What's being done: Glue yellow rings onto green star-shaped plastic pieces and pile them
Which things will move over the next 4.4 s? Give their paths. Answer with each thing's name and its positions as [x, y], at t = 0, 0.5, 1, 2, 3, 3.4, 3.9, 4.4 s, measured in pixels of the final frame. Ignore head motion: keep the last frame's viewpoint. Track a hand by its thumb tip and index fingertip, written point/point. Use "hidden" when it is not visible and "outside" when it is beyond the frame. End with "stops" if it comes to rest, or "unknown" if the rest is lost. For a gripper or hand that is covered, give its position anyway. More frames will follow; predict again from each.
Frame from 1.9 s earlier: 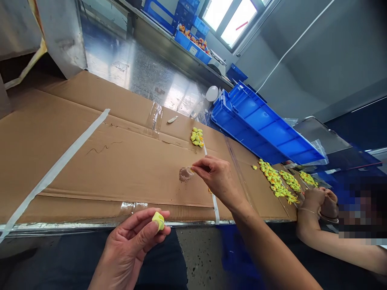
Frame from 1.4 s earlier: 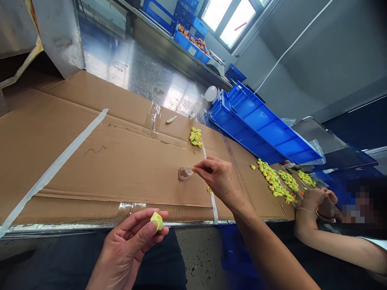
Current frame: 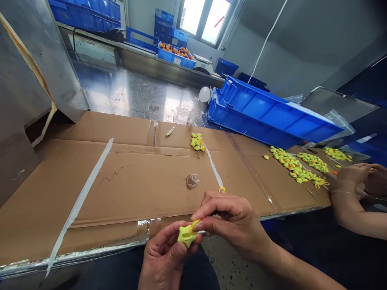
green plastic star: [186, 236] [185, 237] [184, 237] [183, 246] [186, 279] [183, 274] [182, 266] [181, 258]
yellow open plastic ring: [194, 225] [191, 224] [188, 226] [186, 239] [186, 263] [183, 258] [202, 273] [188, 249]
left hand: [191, 240]/[184, 223] [190, 241]/[182, 224] [189, 241]/[183, 225] [188, 248]/[183, 236] [182, 267]/[191, 256] [183, 267]/[191, 257] unknown
right hand: [194, 224]/[193, 223] [189, 223]/[190, 224] [186, 223]/[187, 225] [187, 237]/[184, 237] [211, 247]/[200, 256] [213, 244]/[203, 244] [216, 256]/[209, 263] [232, 267]/[220, 271]

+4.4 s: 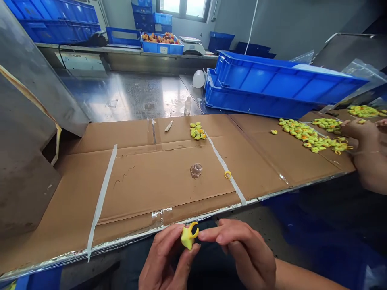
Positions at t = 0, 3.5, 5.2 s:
yellow open plastic ring: [227, 174] [227, 174] [269, 204]
left hand: [198, 247]/[181, 231] [156, 156]/[158, 156] [172, 209]/[161, 197]
right hand: [233, 240]/[220, 244] [246, 207]/[230, 200] [273, 196]/[260, 195]

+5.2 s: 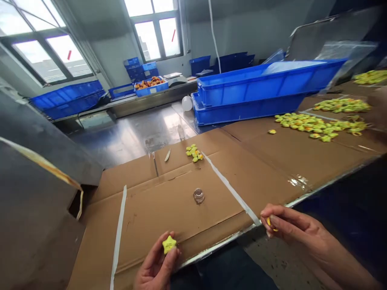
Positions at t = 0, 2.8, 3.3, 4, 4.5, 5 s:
yellow open plastic ring: [271, 224] [195, 195] [192, 195] [192, 197] [195, 196] [193, 193]
green plastic star: [169, 244] [189, 255] [187, 259] [186, 261] [187, 260] [188, 258]
left hand: [175, 248]/[166, 235] [184, 256]/[182, 244] [186, 263]/[183, 251] [184, 257]/[184, 248] [186, 260]/[185, 250] [186, 254]/[184, 241]
right hand: [269, 215]/[261, 214] [199, 189]/[196, 191] [197, 189]/[196, 192] [197, 189]/[197, 195] [197, 188]/[202, 189] [196, 186]/[200, 185]

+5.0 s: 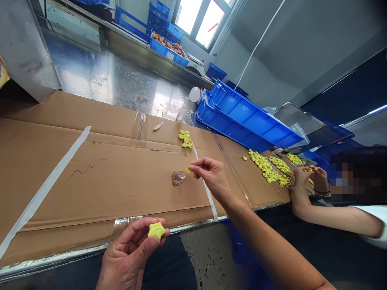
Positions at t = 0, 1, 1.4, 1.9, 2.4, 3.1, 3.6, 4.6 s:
yellow open plastic ring: [188, 170] [201, 181] [177, 227] [170, 234] [166, 236] [164, 245] [161, 248] [166, 251]
green plastic star: [157, 231] [158, 230] [160, 243] [162, 247] [160, 247] [160, 254] [158, 259] [159, 267]
left hand: [159, 226]/[153, 213] [165, 234]/[158, 220] [167, 255]/[154, 233] [166, 257]/[158, 233] [165, 255]/[158, 233] [169, 263]/[161, 244] [159, 261]/[163, 240] [155, 258]/[166, 252]
right hand: [189, 165]/[191, 167] [202, 176]/[204, 177] [176, 224]/[182, 220] [169, 236]/[172, 229] [166, 236]/[167, 232] [167, 239]/[166, 244] [192, 227]/[184, 221] [193, 246]/[183, 240]

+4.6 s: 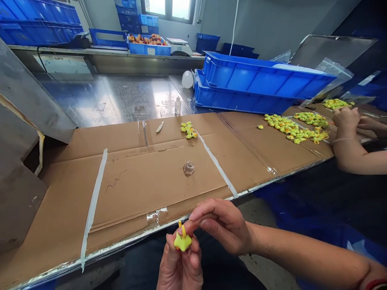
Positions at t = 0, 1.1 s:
yellow open plastic ring: [183, 230] [184, 256]
left hand: [178, 236]/[186, 231] [188, 253]/[172, 235]
right hand: [202, 223]/[192, 219] [197, 244]/[187, 221]

